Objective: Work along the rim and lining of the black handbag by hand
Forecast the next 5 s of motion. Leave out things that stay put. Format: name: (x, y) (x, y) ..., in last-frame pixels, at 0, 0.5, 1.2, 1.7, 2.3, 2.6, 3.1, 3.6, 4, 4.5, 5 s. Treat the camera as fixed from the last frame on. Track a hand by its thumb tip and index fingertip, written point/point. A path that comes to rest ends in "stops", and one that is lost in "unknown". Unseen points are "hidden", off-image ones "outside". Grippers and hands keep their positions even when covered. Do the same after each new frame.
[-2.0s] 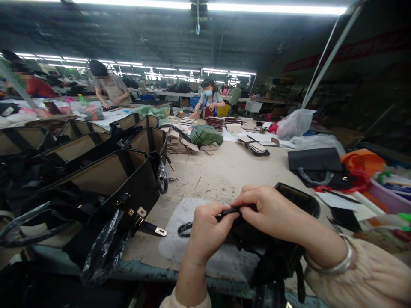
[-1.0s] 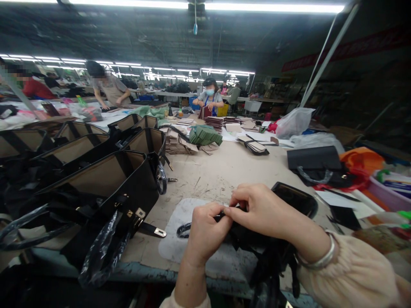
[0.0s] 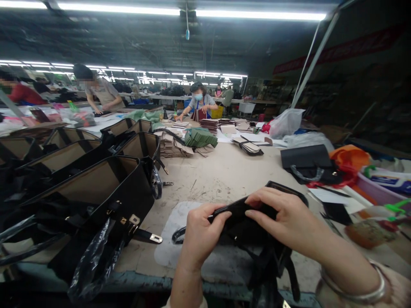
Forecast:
black handbag: (259, 233) (266, 232) (269, 249) (264, 246) (262, 245) (263, 245) (266, 249) (272, 253) (274, 254) (288, 284) (292, 298)
left hand: (226, 212)/(230, 208) (234, 213)/(235, 209) (236, 230)/(235, 228) (232, 225)/(230, 221) (232, 224)/(228, 220) (234, 226)/(230, 222) (242, 231)/(241, 226) (247, 232)/(244, 233) (248, 233)/(245, 235) (249, 265)/(246, 263) (270, 252)/(261, 255)
right hand: (250, 210)/(247, 208) (261, 213)/(254, 203) (267, 217)/(264, 223) (265, 211)/(262, 217) (264, 208)/(261, 215) (265, 208)/(262, 215) (268, 207)/(263, 215) (273, 211)/(270, 218) (274, 210)/(272, 218) (286, 238)/(287, 248) (290, 243)/(286, 248)

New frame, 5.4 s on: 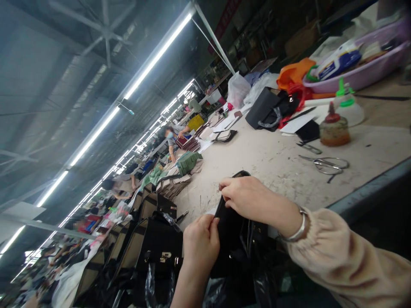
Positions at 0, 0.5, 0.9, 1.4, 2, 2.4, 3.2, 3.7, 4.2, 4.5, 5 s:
black handbag: (238, 238) (241, 236) (239, 235) (233, 232) (232, 231) (235, 230) (237, 230) (236, 229) (236, 223) (233, 224) (230, 230)
left hand: (213, 219)/(215, 228) (217, 219)/(219, 226) (217, 218)/(218, 226) (212, 216)/(214, 224) (214, 214)/(212, 226) (219, 203)/(214, 216) (223, 206)/(216, 218) (224, 197)/(218, 208) (214, 189)/(213, 199) (212, 188)/(211, 199) (200, 197)/(199, 206)
right hand: (226, 201)/(230, 202) (228, 195)/(231, 198) (230, 191)/(229, 197) (224, 191)/(225, 195) (223, 192)/(223, 197) (228, 186)/(222, 185) (230, 183)/(222, 186) (227, 185)/(223, 188) (234, 188)/(220, 163) (228, 198)/(225, 163) (232, 247)/(204, 206)

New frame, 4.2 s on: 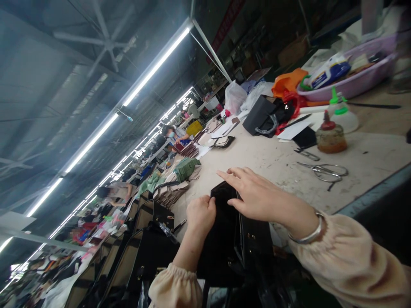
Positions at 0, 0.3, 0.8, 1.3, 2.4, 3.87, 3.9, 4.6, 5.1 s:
black handbag: (235, 236) (232, 237) (229, 243) (230, 234) (230, 240) (223, 248) (223, 249) (222, 244) (222, 245)
left hand: (212, 198)/(211, 209) (210, 197)/(209, 209) (197, 207)/(197, 217) unknown
right hand: (232, 198)/(218, 171) (226, 209)/(223, 172) (231, 264)/(202, 218) (248, 200)/(242, 194) (235, 211)/(236, 210) (227, 212)/(219, 211) (227, 212)/(219, 212) (225, 212)/(221, 213) (222, 210)/(219, 210)

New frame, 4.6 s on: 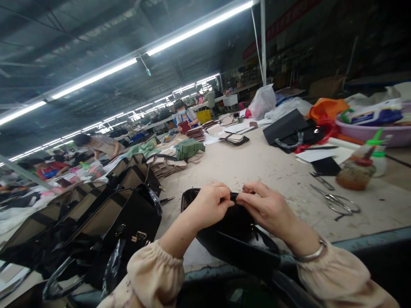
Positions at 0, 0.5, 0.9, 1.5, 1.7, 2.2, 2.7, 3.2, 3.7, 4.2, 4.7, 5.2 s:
black handbag: (231, 231) (232, 232) (232, 232) (232, 232) (232, 232) (232, 233) (232, 233) (232, 233) (227, 232) (228, 231) (227, 233) (217, 232)
left hand: (232, 204)/(228, 206) (231, 200)/(228, 205) (231, 200)/(228, 204) (229, 197)/(225, 202) (229, 198)/(226, 202) (229, 197)/(225, 202) (229, 198)/(226, 202) (229, 196)/(225, 200) (218, 200)/(215, 203) (215, 195)/(211, 201) (215, 196)/(212, 202) (208, 200)/(204, 205)
right hand: (245, 201)/(238, 202) (241, 199)/(238, 197) (243, 200)/(237, 199) (241, 197)/(239, 197) (240, 197)/(239, 189) (239, 200)/(235, 195) (239, 198)/(236, 202) (236, 201)/(234, 198) (236, 198)/(242, 205) (235, 198)/(231, 197) (231, 198)/(231, 203) (233, 195)/(235, 202)

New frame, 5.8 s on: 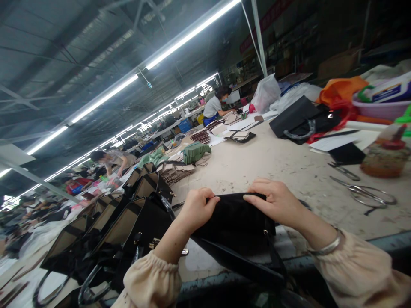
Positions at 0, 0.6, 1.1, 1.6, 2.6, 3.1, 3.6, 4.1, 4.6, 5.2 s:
black handbag: (236, 234) (234, 238) (231, 239) (237, 243) (245, 247) stops
left hand: (218, 199)/(214, 205) (217, 201)/(214, 208) (213, 205)/(210, 209) (217, 202)/(212, 207) (224, 202)/(219, 209) (225, 208)/(222, 208) (214, 210)/(207, 202) (213, 211)/(210, 219) (210, 203)/(206, 213) (210, 203)/(206, 212)
right hand: (247, 196)/(249, 201) (234, 200)/(236, 201) (233, 201)/(239, 204) (240, 199)/(246, 203) (238, 202)/(245, 208) (237, 203)/(243, 208) (236, 202)/(243, 208) (237, 201)/(244, 206) (235, 201)/(241, 206) (235, 201)/(239, 204)

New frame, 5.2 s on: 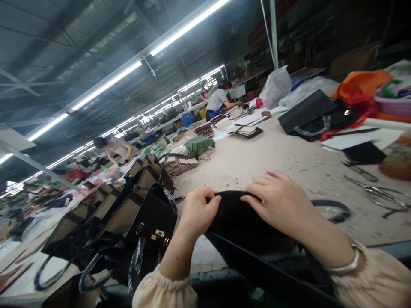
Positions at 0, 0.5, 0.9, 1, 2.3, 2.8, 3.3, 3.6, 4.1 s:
black handbag: (257, 243) (243, 240) (240, 242) (240, 242) (239, 250) (236, 249) (235, 246) (234, 247) (241, 247)
left hand: (218, 196)/(214, 206) (216, 211)/(215, 224) (212, 212)/(212, 222) (212, 210)/(212, 221) (208, 212)/(209, 222) (207, 216)/(205, 222) (203, 212)/(204, 218) (205, 210)/(204, 216) (208, 213)/(200, 192)
right hand: (245, 196)/(249, 199) (243, 209)/(241, 200) (235, 206)/(240, 211) (233, 206)/(242, 211) (225, 205)/(229, 210) (224, 204)/(234, 211) (218, 202)/(220, 205) (215, 201)/(224, 208) (221, 198)/(234, 201)

